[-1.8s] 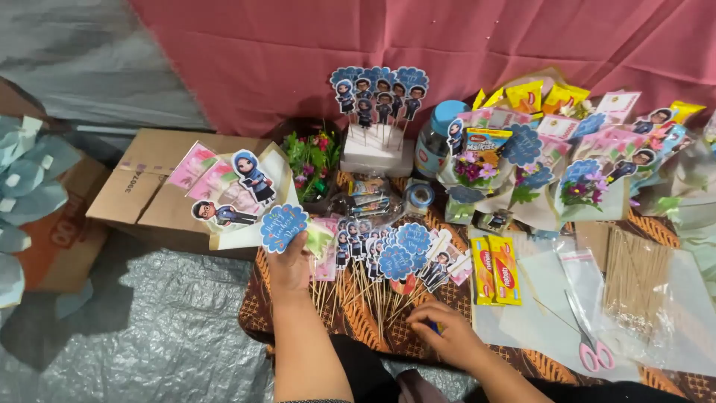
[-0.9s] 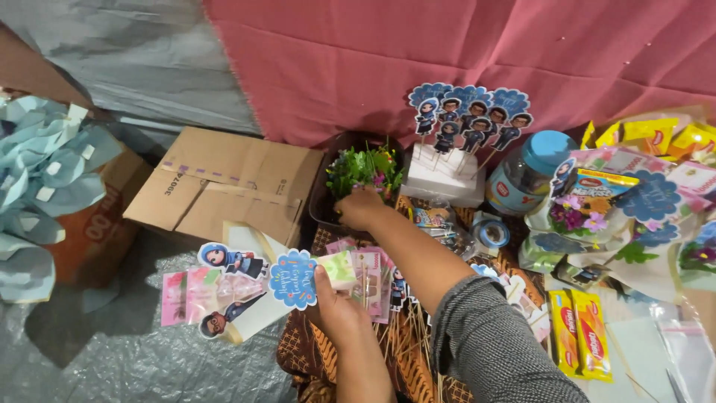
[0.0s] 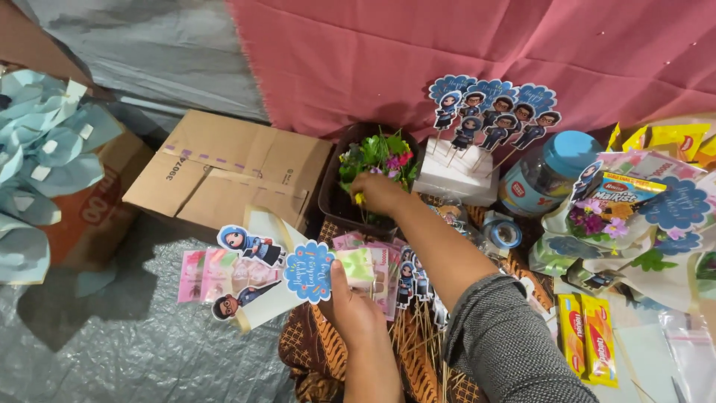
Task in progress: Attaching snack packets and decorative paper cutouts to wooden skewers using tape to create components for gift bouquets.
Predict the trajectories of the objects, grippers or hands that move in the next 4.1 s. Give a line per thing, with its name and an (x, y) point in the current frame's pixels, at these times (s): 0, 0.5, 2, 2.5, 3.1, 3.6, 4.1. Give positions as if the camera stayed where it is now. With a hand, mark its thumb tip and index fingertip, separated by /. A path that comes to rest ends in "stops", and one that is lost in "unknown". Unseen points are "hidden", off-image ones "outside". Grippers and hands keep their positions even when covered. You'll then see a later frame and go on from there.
white paper bouquet with banknotes and two teacher cutouts: (277, 274) (290, 262) (370, 227) (270, 260) (271, 266) (271, 267) (265, 277)
red, pink and yellow flower sprig: (364, 193) (401, 159) (450, 242) (334, 218) (331, 218) (331, 217) (327, 213)
left hand: (335, 269)/(339, 253) (342, 263)/(356, 251) (401, 290)/(396, 249) (323, 268)/(333, 256) (326, 267)/(338, 254) (327, 268)/(340, 253) (325, 274)/(337, 252)
right hand: (364, 204)/(356, 200) (412, 153)/(403, 149) (490, 196)/(451, 205) (449, 281)/(429, 257) (351, 184)/(354, 169) (373, 147)/(369, 137) (381, 163)/(386, 163)

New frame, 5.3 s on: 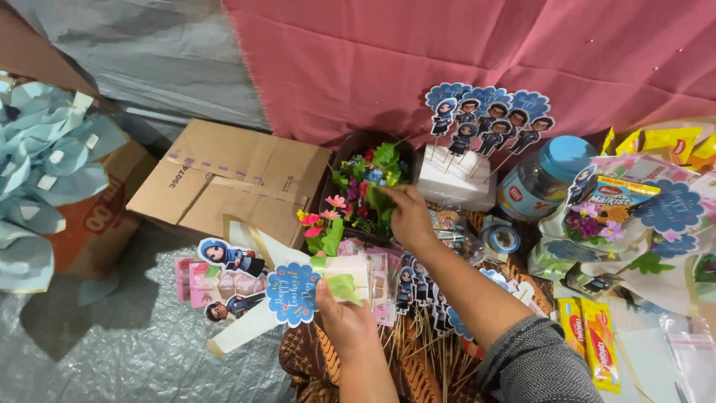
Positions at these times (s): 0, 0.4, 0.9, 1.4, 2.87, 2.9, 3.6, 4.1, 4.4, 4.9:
white paper bouquet with banknotes and two teacher cutouts: (263, 289) (258, 290) (268, 285) (267, 284) (261, 293) (261, 292) (262, 294) (277, 278) (331, 268) (481, 321)
red, pink and yellow flower sprig: (322, 227) (317, 228) (329, 225) (329, 225) (318, 230) (318, 230) (318, 230) (348, 249) (430, 300) (553, 393)
small pink flower sprig: hidden hidden hidden hidden (381, 165) (381, 165) (388, 168) (398, 166) (466, 259) (625, 372)
blue and yellow flower sprig: (377, 185) (365, 160) (396, 155) (413, 140) (396, 166) stops
left hand: (321, 285)/(322, 257) (316, 288)/(322, 264) (327, 282)/(326, 255) (326, 282)/(326, 254) (317, 286)/(316, 258) (317, 287)/(316, 258) (319, 288)/(325, 263) (324, 314)/(313, 267) (336, 328)/(340, 274) outside/(484, 355)
right hand: (401, 210)/(381, 188) (368, 171)/(370, 164) (397, 174)/(391, 161) (404, 168)/(418, 141) (377, 196)/(358, 194) (376, 202)/(350, 199) (400, 163)/(395, 158) (419, 150)/(415, 144) (477, 248)/(467, 236) (651, 373)/(640, 355)

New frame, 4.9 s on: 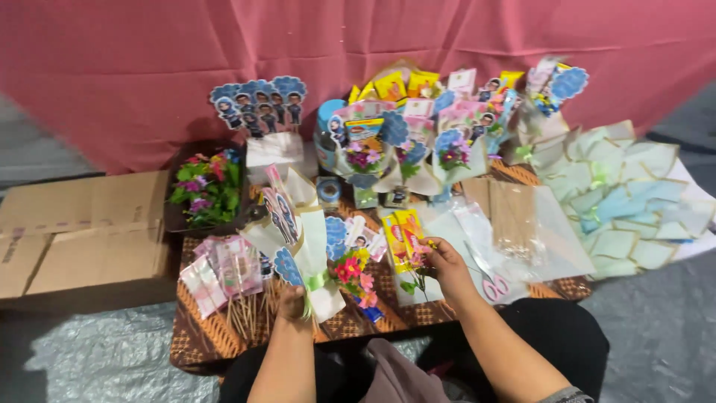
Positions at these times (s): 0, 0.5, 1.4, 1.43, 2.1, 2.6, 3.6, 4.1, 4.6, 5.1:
white paper bouquet with banknotes and two teacher cutouts: (296, 244) (356, 276) (443, 326) (446, 327) (461, 316) (460, 309) (432, 353) (457, 373) (481, 356) (470, 325)
red, pink and yellow flower sprig: (352, 276) (425, 282) (622, 367) (596, 370) (521, 326) (514, 327) (626, 382) (601, 402) (550, 383) (531, 347)
small pink flower sprig: (418, 257) (461, 279) (497, 269) stops
left hand: (285, 304)/(305, 267) (389, 328)/(404, 299) (441, 329)/(424, 294) (442, 327)/(424, 292) (453, 313)/(436, 288) (467, 339)/(438, 296) (453, 341)/(450, 307) (452, 352)/(447, 320) (464, 347)/(451, 308) (463, 350)/(452, 317)
right hand: (426, 251)/(421, 242) (465, 297)/(463, 275) (587, 367)/(567, 339) (561, 362)/(551, 338) (506, 323)/(512, 313) (504, 324)/(509, 303) (567, 358)/(575, 353) (551, 385)/(552, 374) (512, 373)/(520, 358) (507, 358)/(511, 339)

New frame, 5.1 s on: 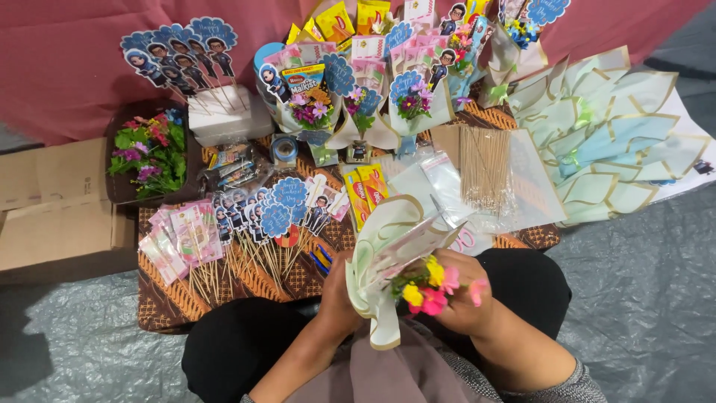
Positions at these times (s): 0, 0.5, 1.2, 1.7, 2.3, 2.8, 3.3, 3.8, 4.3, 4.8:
white paper bouquet with banknotes and two teacher cutouts: (392, 263) (399, 274) (385, 233) (382, 231) (380, 231) (381, 232) (381, 232) (373, 229) (359, 232) (231, 227)
red, pink and yellow flower sprig: (431, 285) (429, 297) (388, 234) (379, 229) (380, 233) (382, 237) (386, 240) (377, 227) (359, 230) (225, 228)
left hand: (386, 288)/(371, 259) (388, 288)/(367, 249) (381, 295)/(374, 262) (379, 292)/(372, 259) (379, 293)/(373, 264) (370, 291)/(368, 258) (372, 289)/(364, 259) (375, 289)/(369, 262) (363, 287)/(352, 263) (261, 274)/(243, 258)
right hand: (406, 299)/(411, 279) (418, 293)/(424, 288) (400, 257)/(401, 247) (390, 255)/(397, 244) (394, 254)/(389, 241) (398, 256)/(398, 244) (399, 257)/(411, 261) (390, 250)/(390, 241) (407, 253)/(394, 243) (390, 222)/(398, 203)

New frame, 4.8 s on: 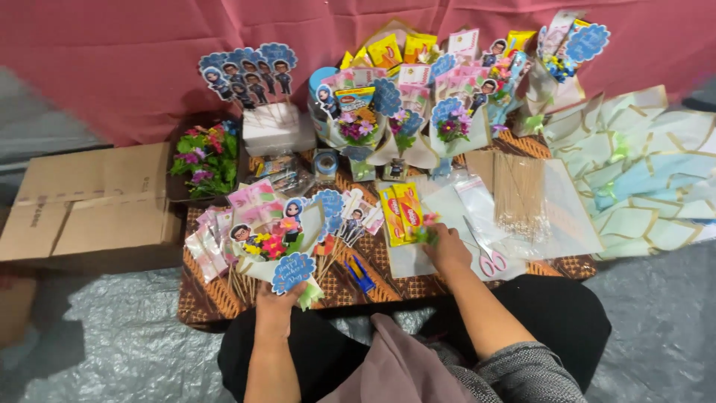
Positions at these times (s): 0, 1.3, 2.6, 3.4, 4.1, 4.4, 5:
white paper bouquet with banknotes and two teacher cutouts: (277, 241) (368, 260) (436, 221) (441, 227) (447, 225) (436, 230) (635, 196)
red, pink and yellow flower sprig: (272, 242) (367, 268) (428, 215) (433, 221) (440, 219) (430, 229) (646, 190)
small pink flower sprig: (425, 231) (217, 129) stops
left hand: (301, 288)/(285, 271) (361, 301)/(353, 271) (451, 274)/(428, 242) (417, 233)/(400, 212) (416, 227)/(410, 233) (380, 209)/(404, 206) (507, 211)/(492, 202)
right hand: (425, 248)/(433, 230) (404, 255)/(406, 250) (437, 285)/(438, 266) (453, 287)/(453, 268) (452, 286)/(450, 266) (453, 292)/(450, 269) (581, 228)/(598, 223)

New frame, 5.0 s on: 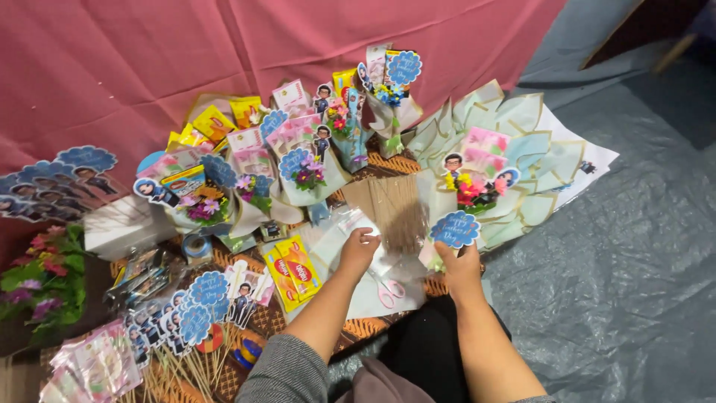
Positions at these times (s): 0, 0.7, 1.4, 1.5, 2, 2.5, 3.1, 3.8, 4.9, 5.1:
white paper bouquet with banknotes and two teacher cutouts: (470, 199) (504, 200) (502, 200) (502, 200) (500, 197) (497, 198) (472, 196) (359, 148) (346, 150) (353, 147)
red, pink and yellow flower sprig: (475, 191) (518, 196) (515, 193) (513, 194) (509, 191) (504, 191) (480, 189) (358, 146) (345, 149) (351, 145)
plastic bag of wooden skewers: (398, 215) (409, 226) (412, 220) stops
small brown cardboard piece: (358, 197) (358, 197) (366, 192) (366, 192) (374, 191) (381, 187) (359, 264) (349, 268) (342, 265) (342, 265)
banknote bouquet with purple flowers and blue ribbon: (308, 174) (308, 174) (308, 174) (308, 174) (308, 174) (308, 174) (308, 174) (308, 174) (293, 169) (293, 168)
left hand: (381, 238)/(369, 231) (405, 237)/(396, 237) (373, 190)/(347, 178) (373, 193)/(350, 180) (380, 196)/(356, 168) (378, 189)/(365, 163) (352, 254)/(336, 226) (333, 264)/(334, 255) (312, 211)/(287, 207) (312, 202)/(290, 202)
right hand: (435, 242)/(454, 229) (466, 232)/(481, 226) (467, 238)/(470, 230) (467, 239)/(468, 232) (465, 239)/(467, 230) (465, 240)/(466, 232) (446, 243)/(446, 234) (362, 190)/(370, 175) (345, 193)/(365, 170) (345, 190)/(365, 169)

